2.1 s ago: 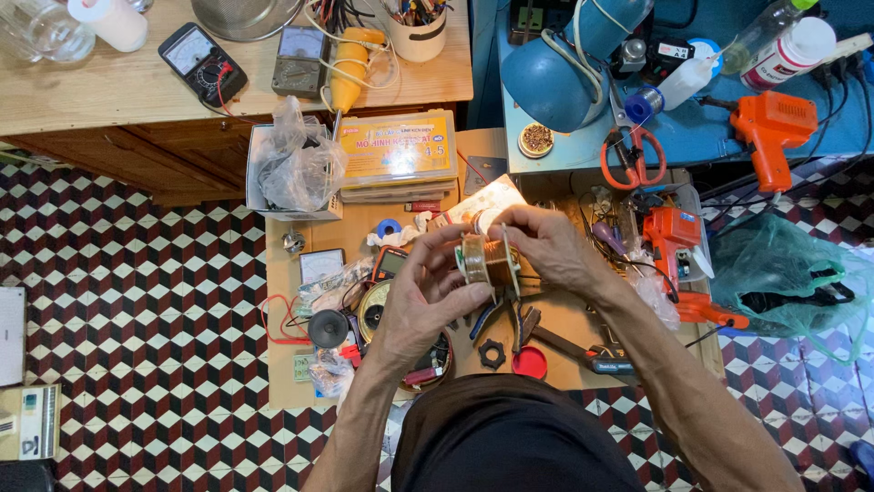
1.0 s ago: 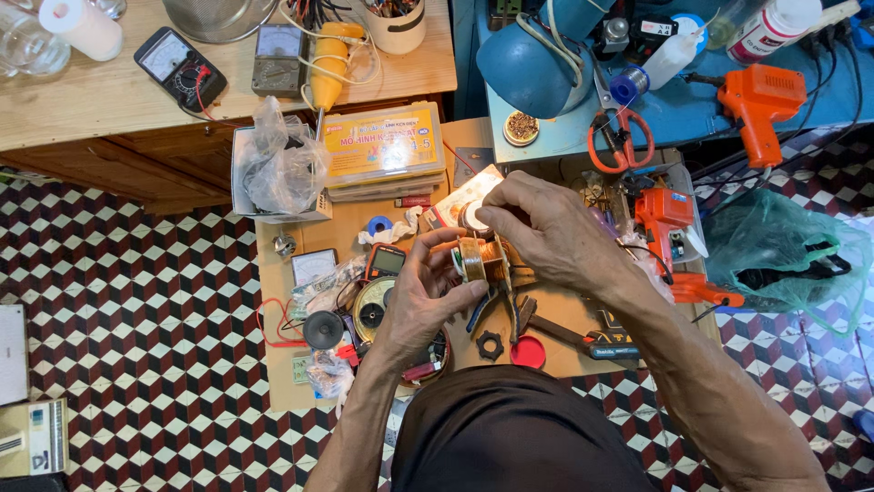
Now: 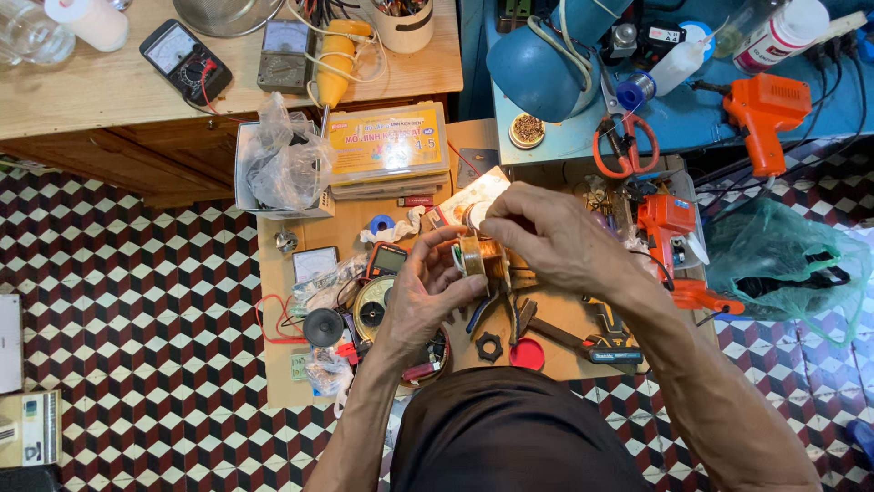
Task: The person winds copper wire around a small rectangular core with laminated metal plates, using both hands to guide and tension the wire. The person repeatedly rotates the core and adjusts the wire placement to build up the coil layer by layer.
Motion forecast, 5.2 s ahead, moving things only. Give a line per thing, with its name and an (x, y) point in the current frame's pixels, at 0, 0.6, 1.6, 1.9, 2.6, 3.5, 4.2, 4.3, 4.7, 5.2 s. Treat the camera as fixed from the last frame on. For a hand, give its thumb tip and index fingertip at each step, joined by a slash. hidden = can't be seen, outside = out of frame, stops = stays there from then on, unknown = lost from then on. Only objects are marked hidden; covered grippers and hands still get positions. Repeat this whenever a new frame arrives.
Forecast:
transformer bobbin with copper coil: (483, 261) (484, 255) (470, 257) (487, 275) (458, 240) (460, 251) (463, 251) (462, 251) (462, 249) (497, 294)
thin copper wire strand: (482, 231) (501, 233) (489, 235) (479, 215) (481, 238) (484, 273) (488, 286) (491, 286) (491, 292) (491, 249)
left hand: (480, 286)/(463, 233) (479, 283)/(463, 227) (465, 284)/(446, 225) (484, 305)/(466, 248) (455, 263)/(432, 213) (461, 268)/(439, 235) (467, 274)/(438, 233) (466, 274)/(437, 233) (464, 272)/(437, 231) (491, 326)/(478, 266)
right hand: (493, 227)/(495, 224) (500, 235)/(496, 240) (489, 244)/(481, 249) (489, 209)/(492, 213) (483, 238)/(482, 243) (493, 278)/(495, 283) (496, 292)/(498, 298) (499, 293)/(499, 296) (500, 303)/(501, 305) (497, 241)/(493, 246)

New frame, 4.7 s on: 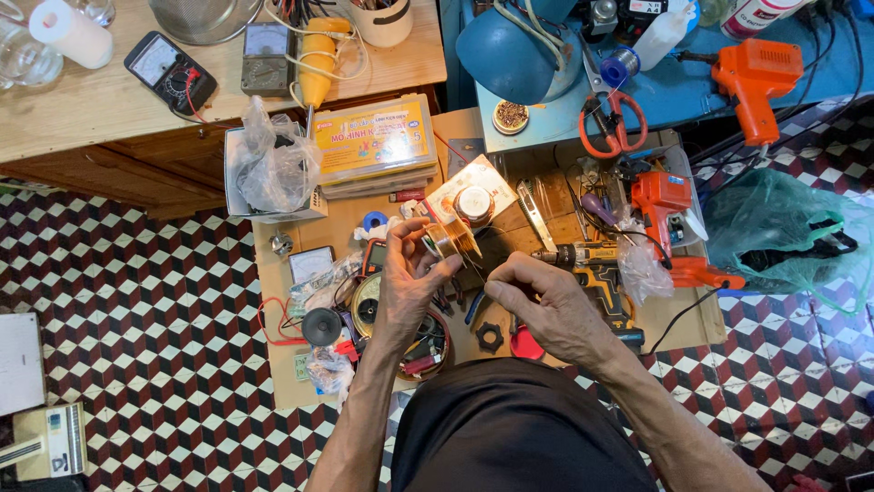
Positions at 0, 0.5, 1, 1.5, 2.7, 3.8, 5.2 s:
transformer bobbin with copper coil: (452, 239) (487, 282) (479, 254) (505, 273) (474, 247) (491, 258) (488, 260)
thin copper wire strand: (482, 280) (481, 237) (499, 269) (493, 229) (503, 282) (512, 239) (503, 247)
left hand: (455, 263)/(427, 223) (482, 314)/(467, 255) (489, 278)/(457, 234) (507, 306)/(476, 250) (480, 268)/(446, 227) (501, 291)/(468, 240) (493, 284)/(463, 238)
right hand: (491, 291)/(494, 293) (485, 229)/(484, 234) (508, 272)/(512, 267) (494, 219)/(494, 226) (516, 286)/(516, 286) (520, 242)/(524, 242) (514, 247)/(521, 252)

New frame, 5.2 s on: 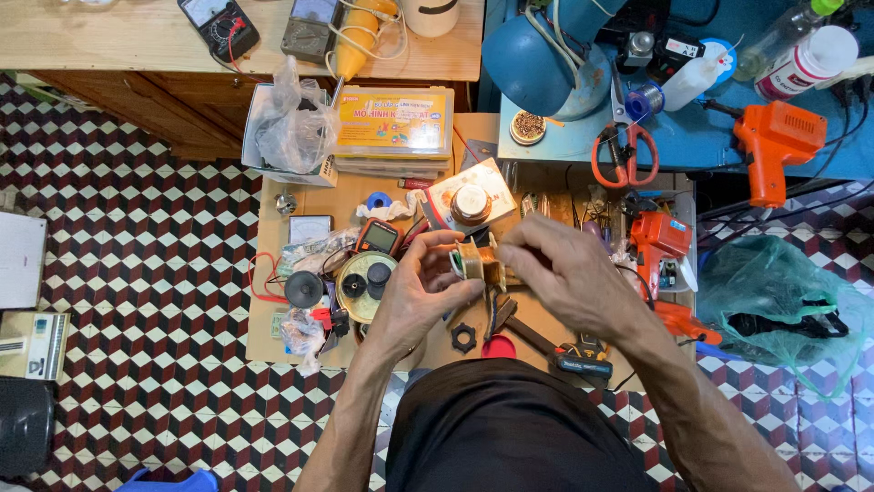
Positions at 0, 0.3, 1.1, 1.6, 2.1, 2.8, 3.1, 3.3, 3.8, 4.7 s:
transformer bobbin with copper coil: (479, 262) (469, 241) (470, 238) (473, 258) (479, 259) (469, 246) (481, 269) (471, 253) (466, 256) (458, 224)
thin copper wire strand: (496, 253) (496, 277) (494, 283) (483, 244) (495, 242) (490, 273) (483, 227) (488, 258) (487, 253) (485, 263)
left hand: (478, 286)/(461, 236) (466, 265)/(447, 220) (465, 260)/(446, 218) (479, 278)/(459, 233) (470, 284)/(458, 234) (467, 266)/(450, 222) (478, 294)/(463, 244) (474, 275)/(457, 234) (455, 272)/(444, 232) (454, 234)/(435, 206)
right hand: (506, 254)/(513, 262) (503, 282)/(502, 287) (503, 288)/(502, 295) (492, 244)/(496, 246) (497, 240)/(493, 241) (497, 275)/(493, 279) (493, 224)/(495, 227) (498, 263)/(501, 260) (488, 253)/(482, 258) (493, 268)/(494, 268)

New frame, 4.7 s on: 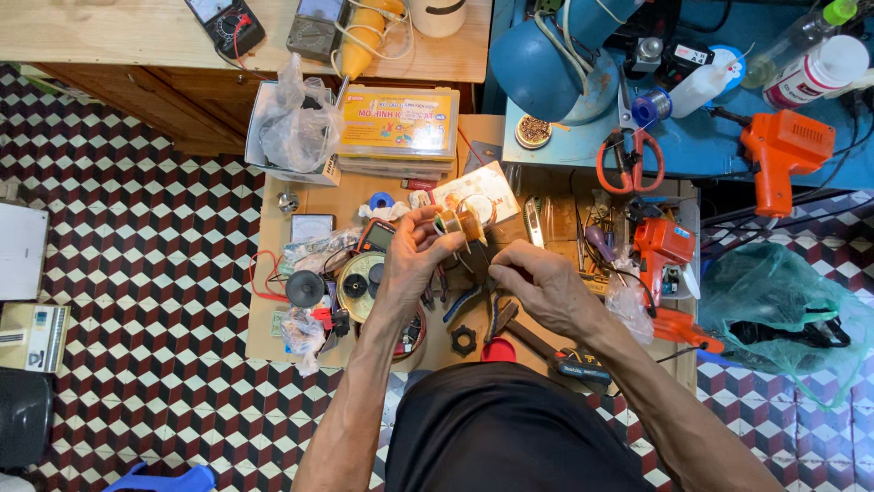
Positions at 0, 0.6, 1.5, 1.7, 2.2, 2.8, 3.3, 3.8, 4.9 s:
transformer bobbin with copper coil: (462, 227) (471, 254) (452, 224) (474, 260) (469, 246) (479, 262) (470, 250) (465, 246) (445, 224)
thin copper wire strand: (488, 267) (476, 210) (486, 273) (483, 227) (490, 274) (484, 221) (493, 258) (485, 274) (475, 253)
left hand: (457, 237)/(438, 208) (469, 270)/(453, 233) (447, 241)/(428, 204) (466, 285)/(458, 230) (467, 264)/(448, 222) (476, 286)/(461, 237) (463, 268)/(450, 221) (462, 265)/(447, 223) (444, 241)/(421, 209)
right hand: (495, 271)/(497, 272) (479, 202)/(485, 208) (493, 275)/(493, 282) (486, 220)/(484, 228) (502, 280)/(508, 280) (495, 215)/(496, 219) (491, 265)/(489, 267) (497, 282)/(500, 280) (482, 256)/(480, 256)

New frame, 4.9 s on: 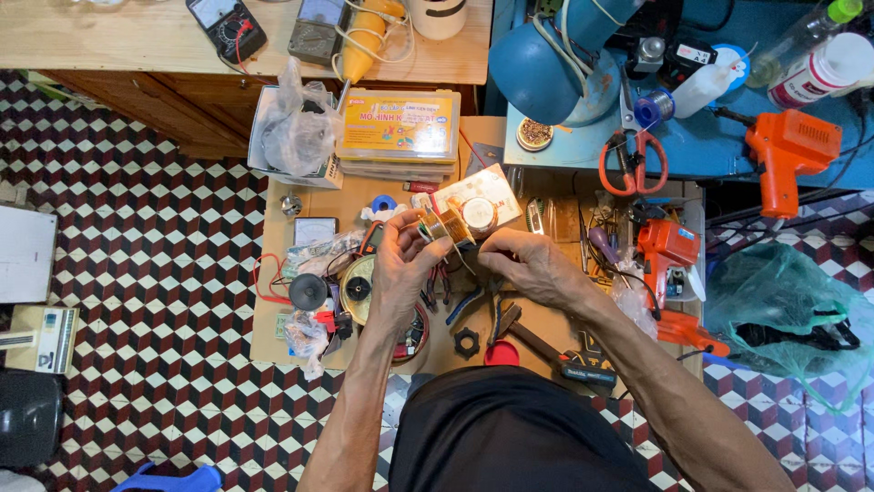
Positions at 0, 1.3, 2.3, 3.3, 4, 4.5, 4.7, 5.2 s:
transformer bobbin with copper coil: (447, 227) (486, 267) (474, 258) (469, 251) (458, 229) (464, 253) (465, 265) (468, 267)
thin copper wire strand: (477, 256) (497, 240) (489, 233) (490, 252) (483, 268) (488, 247) (483, 236) (483, 241)
left hand: (446, 243)/(423, 212) (477, 289)/(474, 245) (467, 285)/(464, 234) (469, 276)/(459, 230) (461, 240)/(441, 215) (449, 261)/(451, 228) (456, 289)/(453, 243) (462, 292)/(457, 249)
right hand: (484, 259)/(483, 259) (506, 237)/(509, 237) (495, 230)/(500, 235) (497, 253)/(499, 258) (492, 274)/(495, 276) (494, 249)/(486, 258) (490, 231)/(488, 238) (491, 240)/(495, 243)

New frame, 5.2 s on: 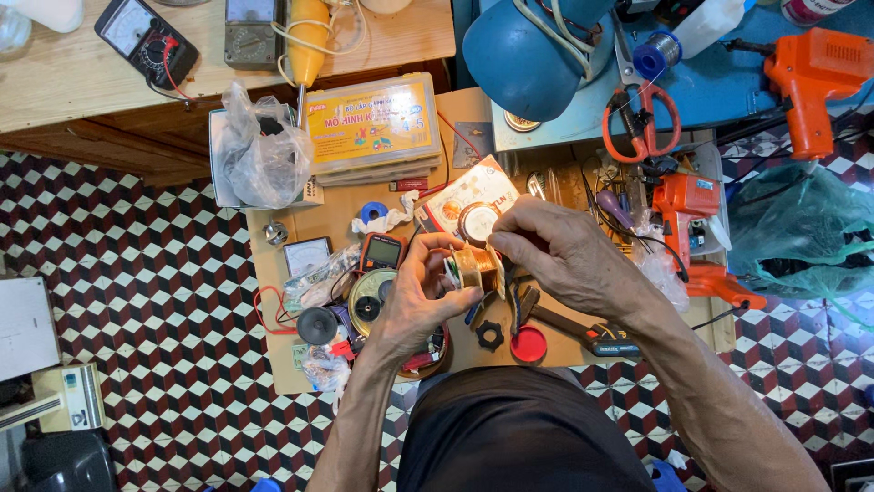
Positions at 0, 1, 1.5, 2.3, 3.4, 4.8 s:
thin copper wire strand: (488, 242) (481, 226) (494, 245) (491, 234) (518, 265) (499, 263)
left hand: (474, 296)/(459, 247) (478, 303)/(462, 250) (481, 296)/(462, 247) (480, 307)/(465, 254) (495, 289)/(463, 244) (445, 270)/(459, 253)
right hand: (497, 241)/(500, 240) (488, 222)/(490, 224) (505, 248)/(509, 244) (498, 229)/(493, 234) (527, 273)/(535, 269) (511, 268)/(507, 265)

